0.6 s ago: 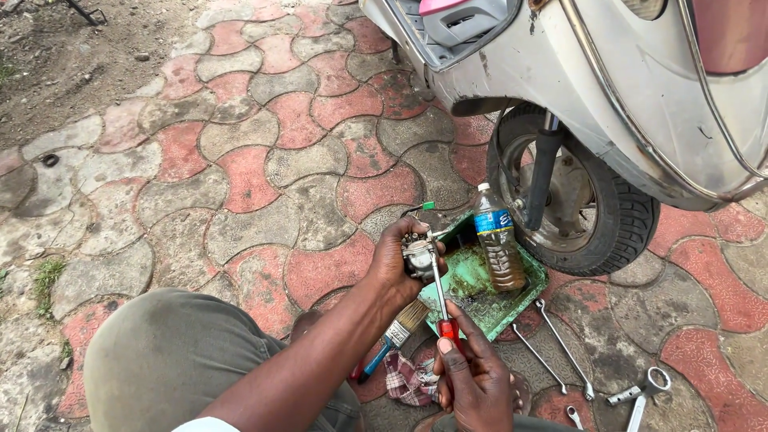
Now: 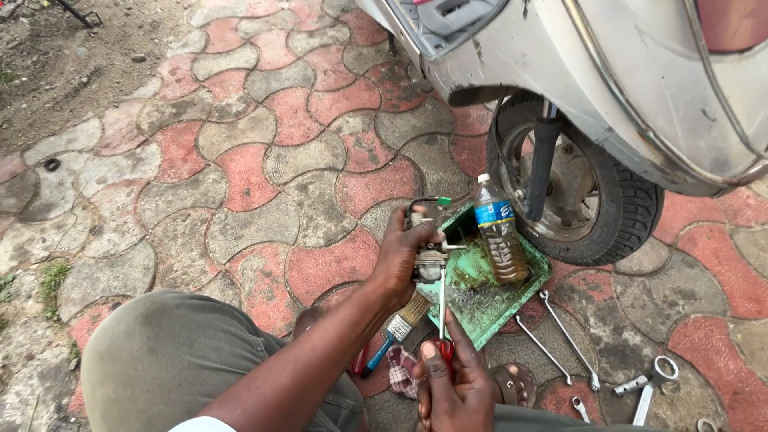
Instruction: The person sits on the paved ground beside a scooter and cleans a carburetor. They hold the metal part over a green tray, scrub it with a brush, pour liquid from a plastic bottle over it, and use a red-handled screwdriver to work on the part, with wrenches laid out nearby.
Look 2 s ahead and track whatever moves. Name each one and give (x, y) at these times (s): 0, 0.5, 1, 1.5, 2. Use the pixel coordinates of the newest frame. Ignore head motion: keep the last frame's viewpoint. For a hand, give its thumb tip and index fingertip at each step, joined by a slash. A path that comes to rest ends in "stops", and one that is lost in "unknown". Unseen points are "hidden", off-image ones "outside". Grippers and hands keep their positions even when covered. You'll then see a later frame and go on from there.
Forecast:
metal carburetor with green connector: (427, 250) (445, 257) (445, 258) (292, 186) (254, 174)
red-handled screwdriver: (443, 334) (452, 333) (451, 343) (495, 356) (376, 358)
left hand: (434, 231)/(424, 209) (456, 242)/(451, 216) (455, 240)/(445, 212) (324, 196)/(285, 104) (268, 168)/(227, 101)
right hand: (428, 347)/(444, 311) (443, 341)/(426, 352) (448, 335)/(425, 343) (549, 316)/(551, 312) (409, 370)/(433, 364)

